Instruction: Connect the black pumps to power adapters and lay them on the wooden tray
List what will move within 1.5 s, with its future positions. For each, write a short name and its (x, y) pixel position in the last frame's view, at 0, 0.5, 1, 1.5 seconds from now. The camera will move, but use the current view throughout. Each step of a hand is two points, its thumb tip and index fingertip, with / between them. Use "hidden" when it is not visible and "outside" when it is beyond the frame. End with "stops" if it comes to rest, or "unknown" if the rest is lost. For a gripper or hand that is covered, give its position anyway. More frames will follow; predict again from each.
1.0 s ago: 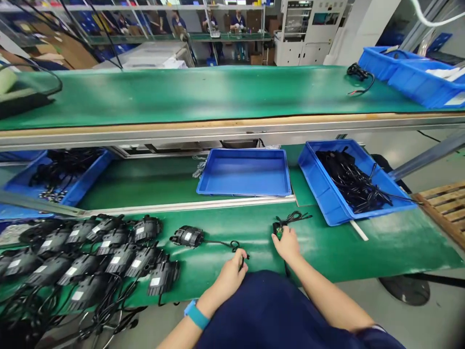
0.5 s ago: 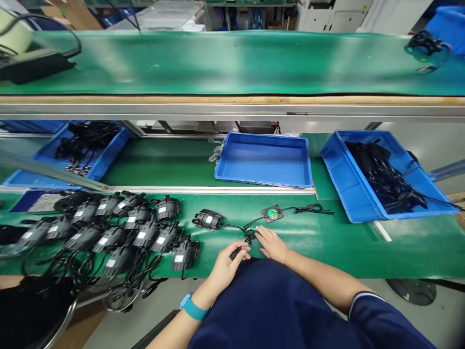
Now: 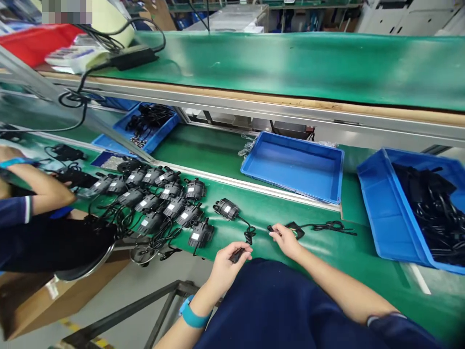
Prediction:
black pump with cord: (227, 208) (237, 214) stops
black power adapter with green label: (294, 231) (333, 268) (326, 258) (320, 260)
left hand: (248, 252)/(249, 249) (289, 258)/(285, 260) (286, 261)/(290, 260) (287, 267)/(283, 266)
right hand: (271, 233)/(270, 235) (301, 271)/(299, 265) (301, 262)/(293, 265) (296, 265)/(289, 267)

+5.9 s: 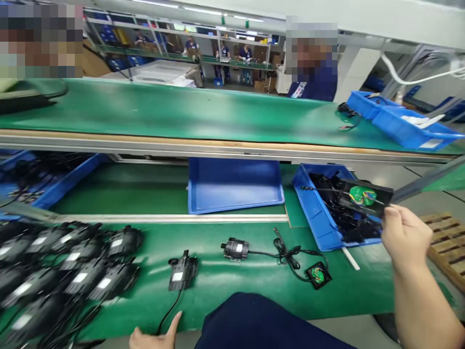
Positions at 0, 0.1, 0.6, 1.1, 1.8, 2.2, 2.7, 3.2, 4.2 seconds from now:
black pump with cord: (182, 271) (182, 271) (183, 272) (184, 274) (171, 284) (173, 280) (173, 280) (173, 282) (167, 289)
black power adapter with green label: (365, 197) (324, 217) (253, 268) (257, 268) hidden hidden hidden hidden hidden
left hand: (176, 312)/(139, 328) (175, 313)/(146, 329) (162, 335)/outside outside (198, 315)/(206, 309) (206, 314)/(213, 298) (213, 314)/(212, 317) (221, 307)/(217, 318) (223, 308)/(213, 317)
right hand: (380, 208)/(373, 206) (341, 225)/(340, 229) (260, 264)/(266, 270) (227, 293)/(228, 294) (222, 311)/(223, 309) (219, 310)/(219, 315) (224, 309)/(229, 321) (227, 307)/(230, 308) (219, 306)/(235, 313)

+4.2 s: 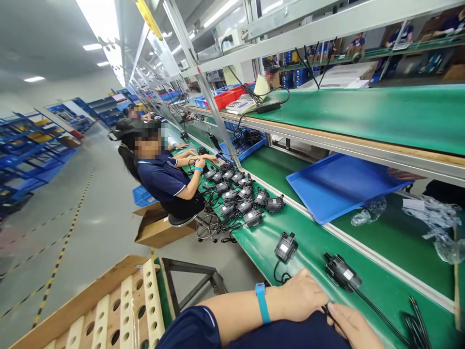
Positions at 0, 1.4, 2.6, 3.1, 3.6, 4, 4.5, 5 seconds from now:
black pump with cord: (286, 248) (284, 245) (304, 242) stops
black power adapter with green label: hidden hidden hidden hidden (359, 312) (314, 282) (310, 275) hidden
left hand: (325, 309)/(314, 305) (316, 292)/(310, 285) unknown
right hand: (328, 304)/(333, 326) (319, 284)/(325, 310) outside unknown

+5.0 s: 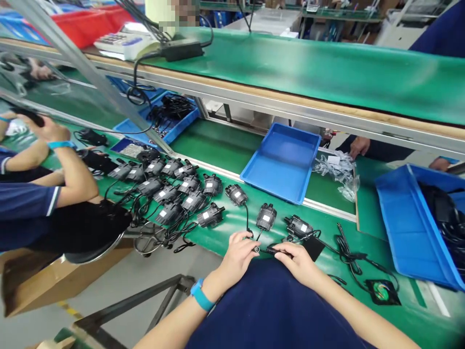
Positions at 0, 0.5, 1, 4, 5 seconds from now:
black pump with cord: (236, 195) (236, 195) (235, 195) (230, 202) (239, 206)
left hand: (257, 252)/(261, 245) (259, 252)/(262, 247) (259, 248)/(258, 253) (264, 252)/(258, 254) (272, 261)/(255, 238)
right hand: (275, 254)/(270, 252) (268, 254)/(275, 268) (268, 250)/(276, 267) (261, 256)/(273, 258) (256, 232)/(262, 241)

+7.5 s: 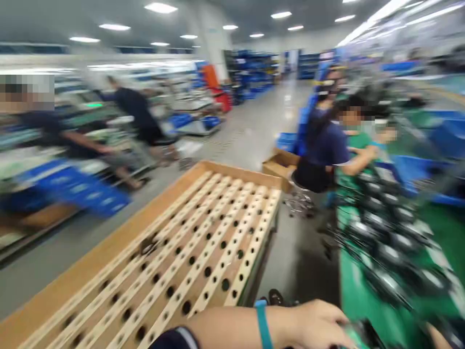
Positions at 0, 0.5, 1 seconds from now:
black power adapter with green label: (361, 335) (259, 268) outside
left hand: (356, 348)/(349, 338) (252, 289)/(262, 263) outside

